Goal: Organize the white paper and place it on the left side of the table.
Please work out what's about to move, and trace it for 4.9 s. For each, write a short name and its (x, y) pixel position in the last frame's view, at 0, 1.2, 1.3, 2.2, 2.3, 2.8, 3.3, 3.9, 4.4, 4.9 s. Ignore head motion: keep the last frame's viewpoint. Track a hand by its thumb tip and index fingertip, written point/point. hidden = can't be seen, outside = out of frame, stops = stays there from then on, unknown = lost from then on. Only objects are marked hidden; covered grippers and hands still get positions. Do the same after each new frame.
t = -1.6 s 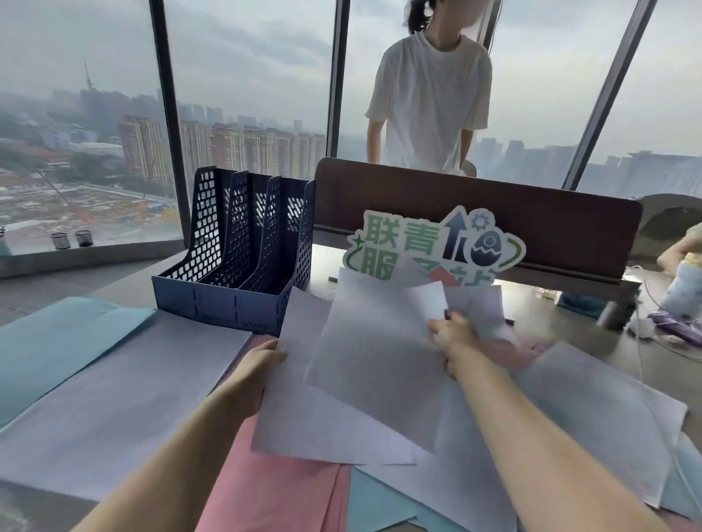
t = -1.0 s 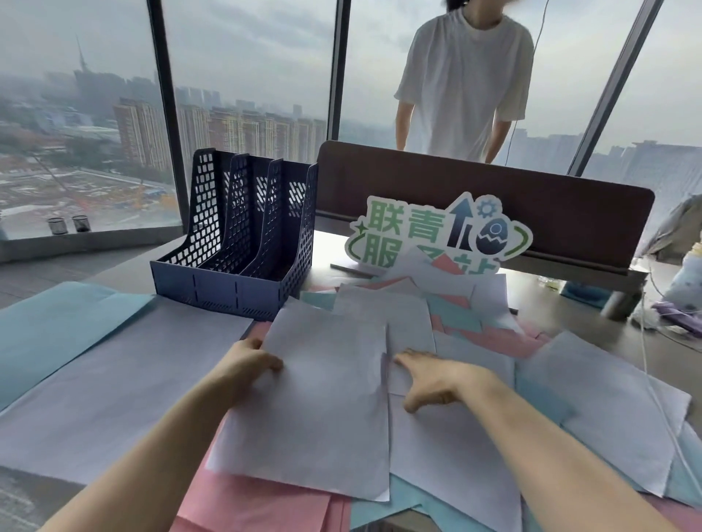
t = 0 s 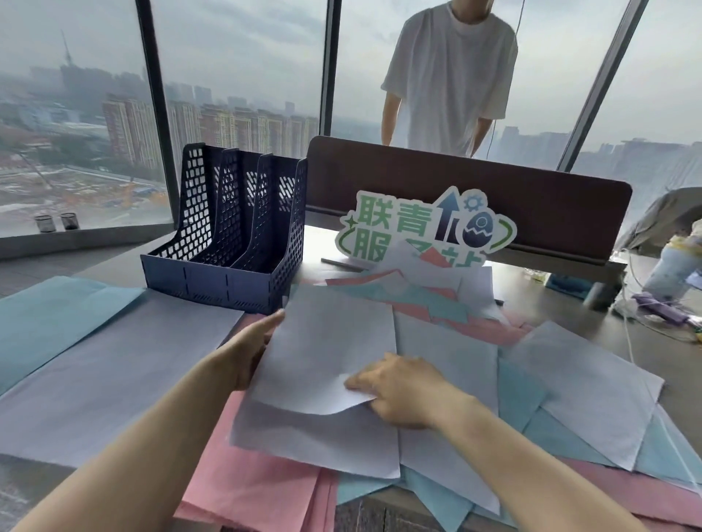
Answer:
stack of white paper: (318, 422) (332, 351) (333, 351) (370, 352) (392, 354) (408, 378) (407, 375) (438, 283) (368, 268) (140, 374)
white paper sheet: (452, 389) (475, 295) (458, 274) hidden hidden hidden hidden hidden hidden hidden
white paper sheet: (587, 386) (587, 386) (587, 386) (587, 386) (587, 386) (633, 330) (453, 355) hidden hidden hidden
left hand: (289, 318)/(298, 351) (290, 351)/(298, 335) (290, 353)/(300, 334) (339, 346)/(342, 332) (361, 351)/(364, 336) (375, 366)/(383, 352) (379, 368)/(381, 351) (417, 310)/(396, 286) (305, 299)/(305, 283) (43, 386)/(35, 383)
right hand: (367, 398)/(345, 380) (533, 255)/(527, 247) (518, 227)/(507, 229) (524, 389)/(528, 370) (554, 427)/(556, 399) (591, 372)/(580, 355) (415, 387)/(411, 379) (489, 316)/(492, 304) (413, 305)/(412, 317) (181, 395)/(173, 404)

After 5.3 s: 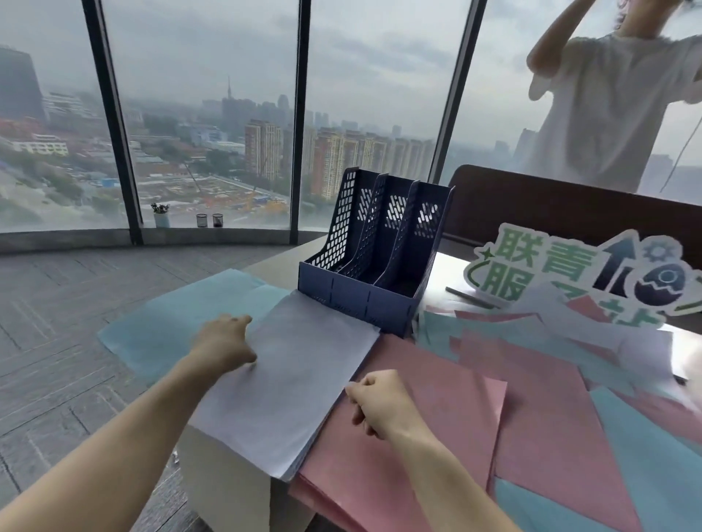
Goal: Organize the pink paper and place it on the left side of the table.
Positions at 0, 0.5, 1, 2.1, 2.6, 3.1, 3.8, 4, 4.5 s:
stack of pink paper: (548, 422) (548, 422) (606, 421) (592, 432) (592, 423) (589, 428) (594, 417) (584, 421) (585, 420)
pink paper sheet: hidden hidden hidden (659, 415) outside (636, 342) (561, 409) (565, 418) hidden
pink paper sheet: hidden hidden hidden hidden hidden hidden outside outside (699, 421)
left hand: (252, 356)/(247, 321) (534, 441)/(524, 410) (551, 425)/(533, 392) (520, 407)/(509, 403) (520, 404)/(514, 400) (508, 380)/(512, 390) (505, 391)/(497, 382) (508, 391)/(504, 386) (508, 393)/(506, 386)
right hand: (356, 395)/(355, 405) (576, 441)/(619, 462) (639, 445)/(636, 454) (675, 432)/(688, 426) outside (699, 405)/(698, 408) (653, 425)/(657, 448) outside (671, 428)/outside

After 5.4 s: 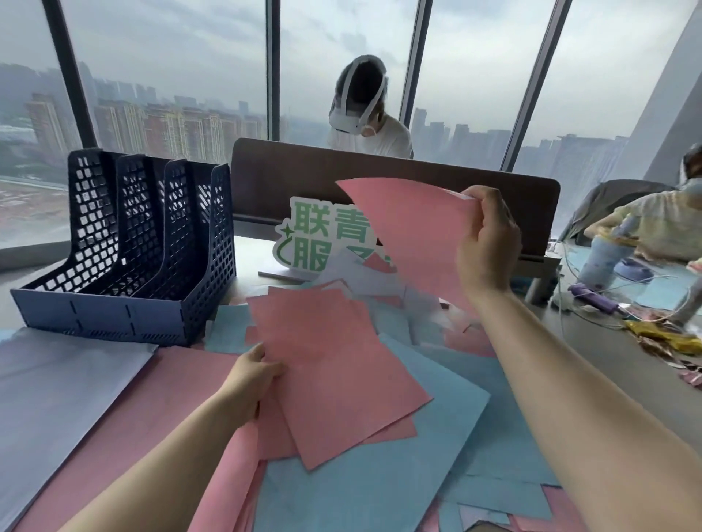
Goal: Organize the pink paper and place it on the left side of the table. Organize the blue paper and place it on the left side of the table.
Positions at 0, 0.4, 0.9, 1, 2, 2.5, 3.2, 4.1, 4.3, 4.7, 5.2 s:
stack of pink paper: (329, 373) (326, 395) (352, 394) (356, 387) (357, 393) (355, 390) (347, 376) (379, 289) (388, 295) (281, 333) (157, 479)
pink paper sheet: (422, 236) (380, 279) (357, 390) hidden hidden hidden hidden hidden hidden hidden hidden
pink paper sheet: hidden hidden (491, 343) (491, 343) (497, 315) (441, 226) (344, 346) hidden hidden hidden hidden
left hand: (284, 374)/(289, 357) (268, 373)/(286, 356) (307, 368)/(311, 350) (310, 364)/(315, 345) (312, 368)/(315, 356) (309, 370)/(315, 355) (309, 344)/(302, 346) (352, 301)/(333, 273) (350, 330)/(340, 309) (223, 327)/(233, 317) (81, 476)/(74, 432)
right hand: (480, 199)/(469, 196) (445, 198)/(434, 198) (401, 321)/(400, 327) (436, 330)/(434, 332) (511, 284)/(505, 283) (538, 198)/(525, 197) (408, 370)/(411, 355) (430, 303)/(440, 284) (424, 326)/(433, 307) (352, 345)/(350, 351) (240, 488)/(242, 507)

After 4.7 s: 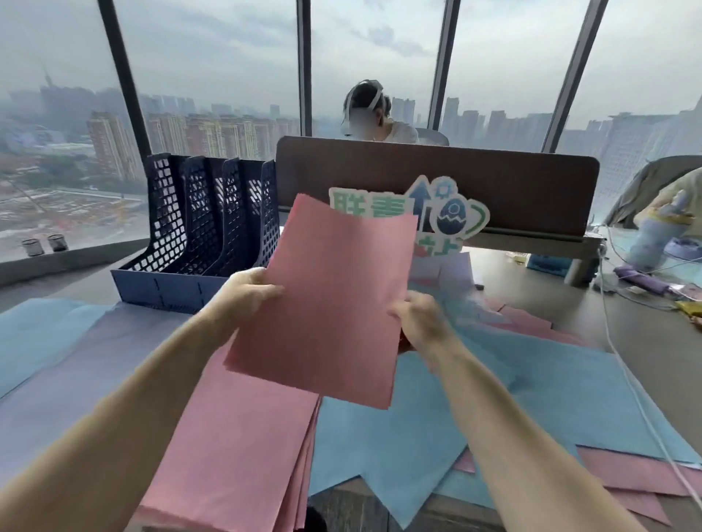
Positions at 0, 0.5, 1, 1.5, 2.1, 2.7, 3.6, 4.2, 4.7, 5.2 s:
stack of pink paper: (329, 302) (213, 436) (210, 472) stops
stack of blue paper: (411, 428) (411, 428) (411, 428) (435, 375) (288, 338) (267, 360) (260, 375) (266, 357) (261, 354) (263, 363)
blue paper sheet: hidden hidden hidden hidden (353, 437) (353, 437) (353, 437) (365, 425) (372, 390) (381, 251)
left hand: (281, 296)/(288, 288) (176, 411)/(167, 380) (335, 363)/(330, 347) (398, 327)/(388, 307) (249, 329)/(250, 332) (235, 346)/(234, 347) (247, 343)/(256, 351) (236, 364)/(241, 353) (231, 364)/(235, 355) (246, 356)/(247, 345)
right hand: (391, 311)/(390, 315) (300, 426)/(303, 439) (469, 359)/(489, 344) (493, 289)/(488, 286) (349, 365)/(364, 348) (401, 347)/(397, 351) (277, 394)/(261, 394) (359, 367)/(373, 361) (391, 354)/(397, 356) (442, 245)/(436, 258)

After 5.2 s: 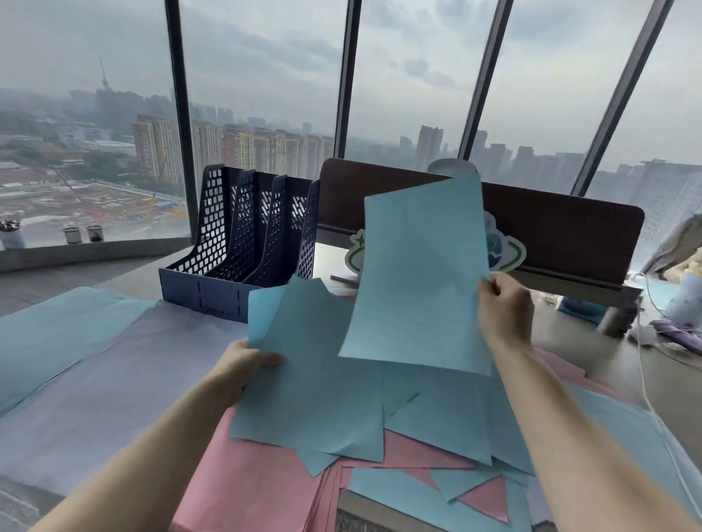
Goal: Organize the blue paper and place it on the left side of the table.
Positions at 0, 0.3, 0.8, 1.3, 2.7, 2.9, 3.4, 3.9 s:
stack of blue paper: (307, 378) (328, 390) (309, 387) (288, 398) (364, 395) (359, 422) (358, 403) (377, 403)
blue paper sheet: (422, 280) (339, 363) hidden hidden hidden hidden hidden hidden
blue paper sheet: (625, 439) (625, 439) (625, 439) (625, 439) (468, 335) (344, 356) (353, 357) hidden
left hand: (280, 368)/(282, 357) (293, 336)/(301, 346) (278, 369)/(283, 357) (260, 381)/(264, 372) (320, 372)/(322, 365) (306, 329)/(323, 349) (313, 331)/(315, 343) (331, 381)/(330, 369)
right hand: (486, 281)/(478, 293) (398, 352)/(403, 367) (411, 446)/(407, 382) (457, 366)/(444, 358) (463, 368)/(437, 359) (412, 399)/(383, 395) (424, 399)/(405, 402) (505, 402)/(487, 401)

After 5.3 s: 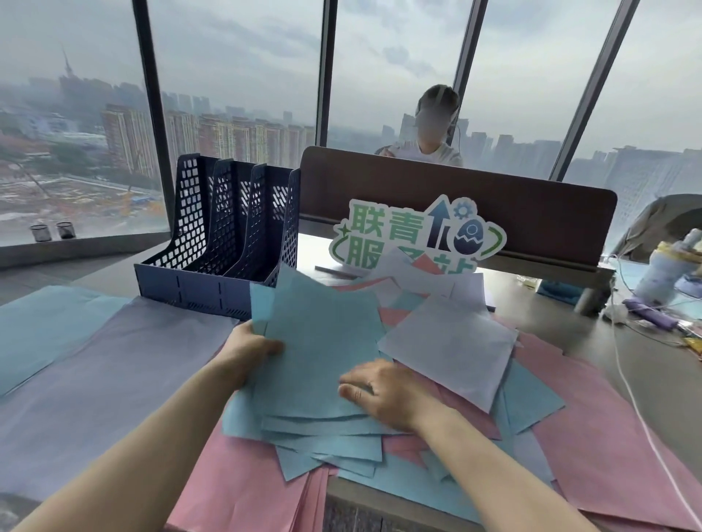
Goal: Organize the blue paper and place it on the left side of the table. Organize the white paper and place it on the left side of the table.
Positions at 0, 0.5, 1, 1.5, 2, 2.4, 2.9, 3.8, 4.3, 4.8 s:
stack of blue paper: (318, 367) (332, 248) (382, 280) (389, 287) (385, 288) (182, 305) outside (91, 309) stops
white paper sheet: (452, 346) (452, 346) (452, 346) (452, 346) (452, 346) (452, 346) (452, 346) (452, 346) (452, 346) (389, 329)
left hand: (280, 354)/(283, 334) (278, 248)/(276, 253) (342, 281)/(327, 266) (351, 309)/(344, 309) (340, 314)/(336, 312) (153, 294)/(153, 298) outside (124, 319)/(132, 314) (353, 357)/(359, 357) (348, 317)/(348, 331)
right hand: (335, 385)/(335, 376) (399, 259)/(401, 252) (424, 301)/(430, 281) (425, 321)/(419, 315) (427, 325)/(426, 322) (277, 315)/(272, 327) (26, 357)/(13, 366) (223, 323)/(220, 337) (444, 380)/(439, 365) (436, 392)/(398, 380)

